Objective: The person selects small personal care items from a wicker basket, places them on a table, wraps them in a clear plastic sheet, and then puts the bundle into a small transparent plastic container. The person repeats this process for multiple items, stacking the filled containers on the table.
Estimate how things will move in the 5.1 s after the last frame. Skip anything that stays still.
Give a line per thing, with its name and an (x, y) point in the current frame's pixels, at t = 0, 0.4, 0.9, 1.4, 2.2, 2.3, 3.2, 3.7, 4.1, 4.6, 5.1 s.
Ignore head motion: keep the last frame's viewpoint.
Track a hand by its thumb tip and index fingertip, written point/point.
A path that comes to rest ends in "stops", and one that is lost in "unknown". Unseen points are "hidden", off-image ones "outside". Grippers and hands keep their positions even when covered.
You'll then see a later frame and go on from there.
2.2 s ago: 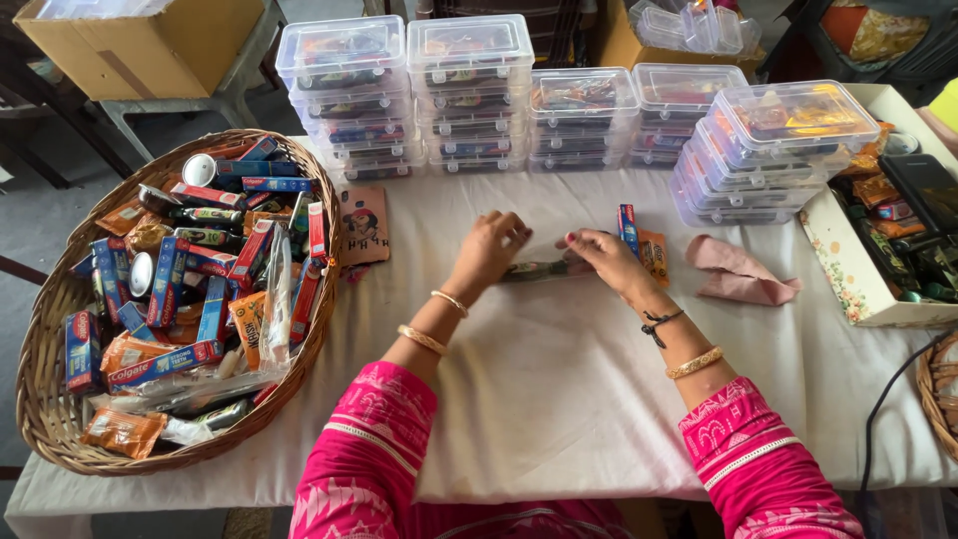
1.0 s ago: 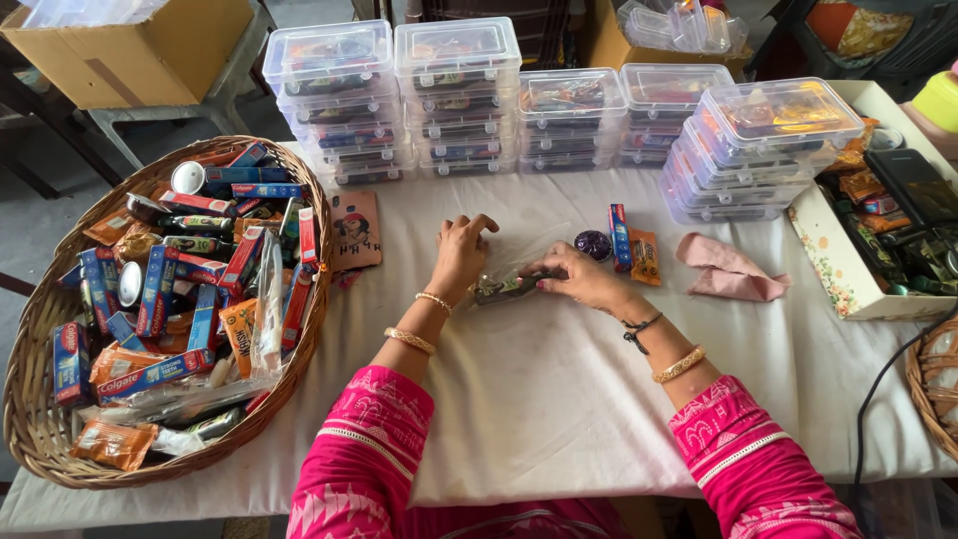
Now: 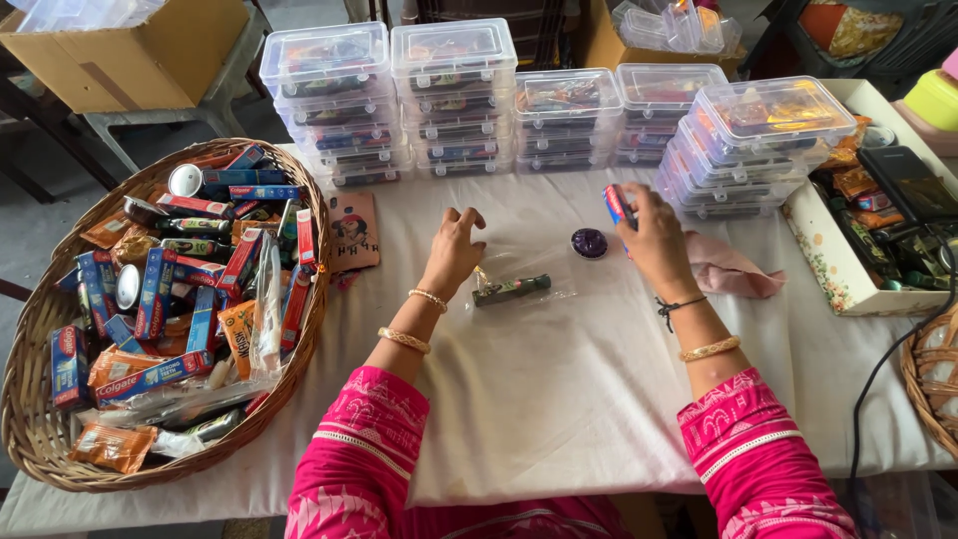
blue and red toothpaste box: (617, 208) (607, 208) (554, 238) (560, 242) (551, 219) (555, 219) (607, 228) (596, 238) (563, 236) (511, 265) (503, 269)
pink cloth: (729, 268) (729, 268) (729, 268) (608, 234) (666, 255) stops
left hand: (483, 246)/(478, 224) (513, 229)/(504, 214) (544, 246)/(538, 226) (553, 247)/(548, 234) (517, 214)/(507, 211) (520, 215)/(510, 212) (488, 232)/(484, 222) (493, 234)/(488, 226) stops
right hand: (620, 220)/(624, 189) (608, 213)/(627, 172) (641, 232)/(663, 214) (597, 237)/(594, 211) (633, 225)/(651, 200) (619, 216)/(636, 182) (634, 212)/(638, 199) (624, 213)/(634, 206) (598, 222)/(605, 217) (560, 240)/(546, 251) (531, 277)/(522, 259)

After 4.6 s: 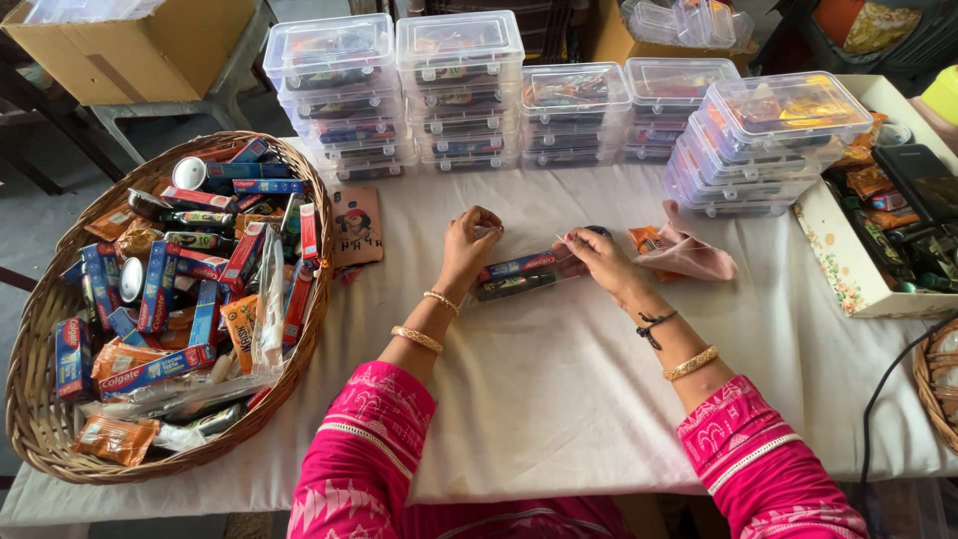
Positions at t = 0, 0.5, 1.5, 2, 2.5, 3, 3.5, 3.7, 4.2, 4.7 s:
orange soap packet: (648, 244) (648, 244) (657, 219) (591, 255) (578, 238) (556, 243) (539, 252) (532, 256) (523, 263) (515, 266)
left hand: (500, 231)/(495, 225) (500, 232)/(495, 227) (534, 253)/(532, 247) (522, 236)/(509, 235) (510, 222)/(504, 220) (508, 217)/(508, 219) (507, 228)/(502, 222) (510, 235)/(504, 225) (513, 228)/(508, 225) (506, 219)/(502, 222)
right hand: (569, 237)/(555, 249) (540, 275)/(530, 256) (646, 230)/(665, 207) (600, 231)/(600, 224) (602, 227)/(608, 208) (585, 237)/(583, 221) (570, 239)/(560, 231) (561, 253)/(550, 245) (548, 268)/(535, 245) (559, 254)/(567, 247)

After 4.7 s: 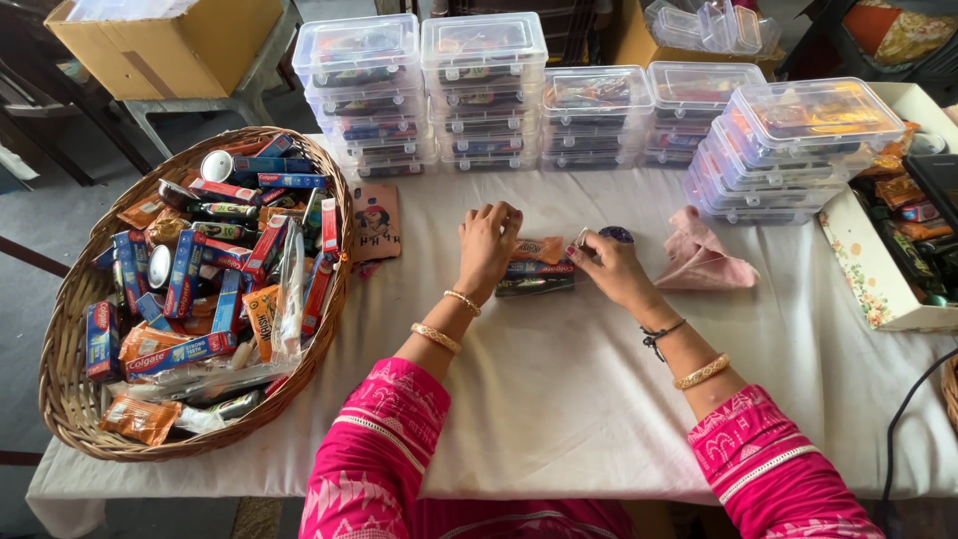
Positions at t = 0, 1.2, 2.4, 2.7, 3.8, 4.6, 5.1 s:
small round purple jar: (615, 240) hidden (591, 231) (578, 233) (589, 233) (616, 257) (563, 250)
pink cloth: (702, 258) (702, 258) (702, 258) (694, 254) (649, 234) (719, 261) (719, 261)
left hand: (519, 215)/(515, 218) (522, 216)/(517, 218) (591, 244)/(584, 209) (577, 238)/(573, 210) (587, 238)/(584, 215) (533, 225)/(530, 217) (541, 228)/(538, 221)
right hand: (569, 251)/(578, 245) (595, 237)/(595, 237) (587, 255)/(596, 222) (658, 283)/(667, 230) (636, 205)/(641, 221) (620, 237)/(618, 234) (583, 252)/(586, 241)

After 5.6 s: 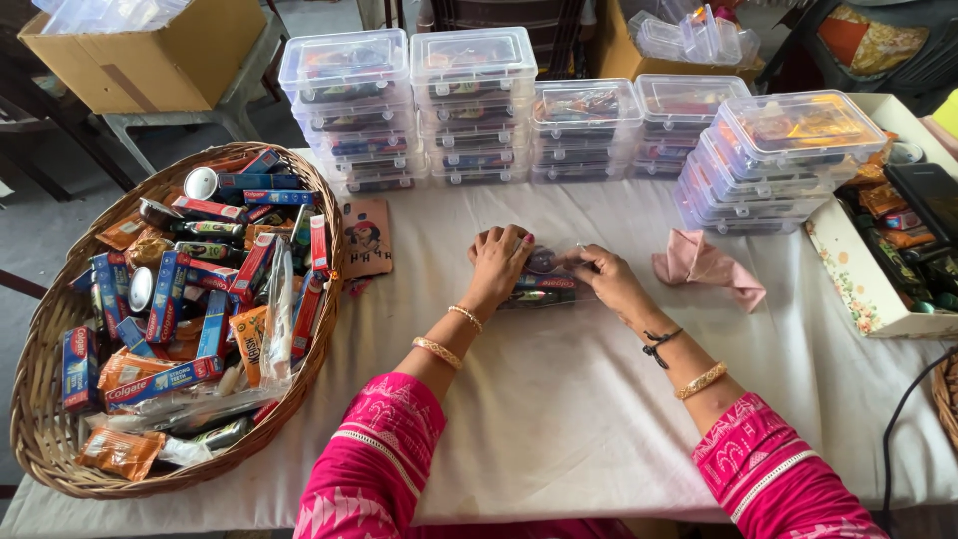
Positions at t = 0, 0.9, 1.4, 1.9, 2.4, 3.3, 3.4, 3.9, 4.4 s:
left hand: (530, 241)/(527, 234) (543, 259)/(536, 254) (563, 290)/(555, 248) (561, 290)/(556, 253) (565, 285)/(557, 249) stops
right hand: (570, 270)/(556, 261) (572, 263)/(573, 251) (568, 271)/(579, 246) (570, 280)/(574, 263) (594, 455)/(595, 411) outside outside outside outside

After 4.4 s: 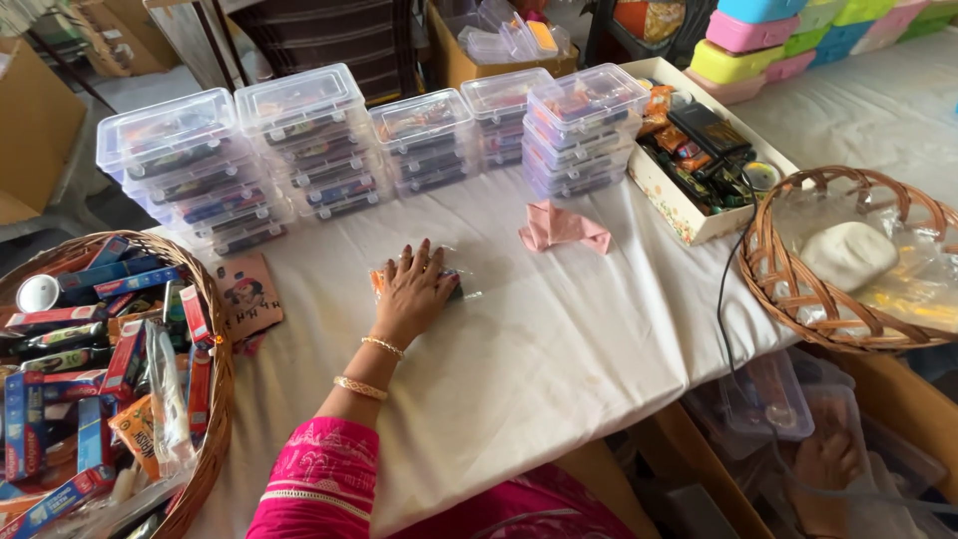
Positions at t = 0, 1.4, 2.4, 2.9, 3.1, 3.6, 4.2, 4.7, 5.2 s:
clear plastic pouch: (437, 279) (435, 281) (436, 280) (434, 282) (433, 282) (434, 280) (426, 275) (379, 278) (379, 278)
pink cloth: (563, 229) (563, 229) (563, 229) (563, 229) (563, 229) (563, 229) (563, 229) (563, 229) (504, 193)
clear hinged plastic container: hidden hidden hidden hidden hidden (794, 440) (616, 408) (443, 205) (453, 221)
left hand: (454, 278)/(438, 249) (455, 275)/(438, 247) (454, 276)/(437, 249) (457, 276)/(440, 248) (456, 275)/(440, 248) (460, 269)/(442, 243) (464, 260)/(447, 224) (417, 216)/(407, 197) (423, 220)/(411, 198)
right hand: (806, 440)/(823, 411) (798, 423)/(826, 388) unknown

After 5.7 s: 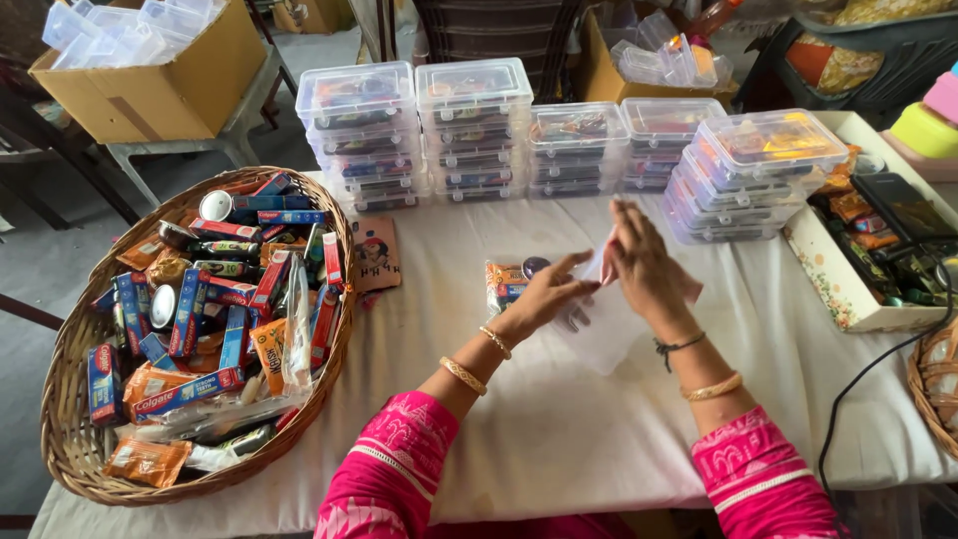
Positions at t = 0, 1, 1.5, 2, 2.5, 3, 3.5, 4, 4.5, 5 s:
pink cloth: (636, 266) (642, 241) (603, 281) (606, 280) (609, 279) (620, 287) (646, 284) (638, 285) (675, 251) (625, 253)
clear hinged plastic container: (602, 307) (599, 274) (565, 239) (575, 267) (594, 264) (611, 263) (600, 264) (602, 263) (589, 315) (594, 322)
left hand: (593, 280)/(592, 246) (580, 274)/(576, 236) (535, 242)/(528, 217) (550, 252)/(553, 225) (564, 253)/(552, 224) (610, 308)/(584, 232) (518, 231)/(556, 220) (557, 253)/(559, 232) (544, 247)/(560, 271) (548, 246)/(566, 280)
right hand: (607, 243)/(617, 200) (636, 236)/(631, 227) (527, 308)/(536, 256) (596, 255)/(604, 211) (664, 244)/(603, 231) (672, 237)/(620, 218) (666, 231)/(664, 216) (667, 233)/(665, 233) (698, 225)/(672, 207) (604, 255)/(615, 238)

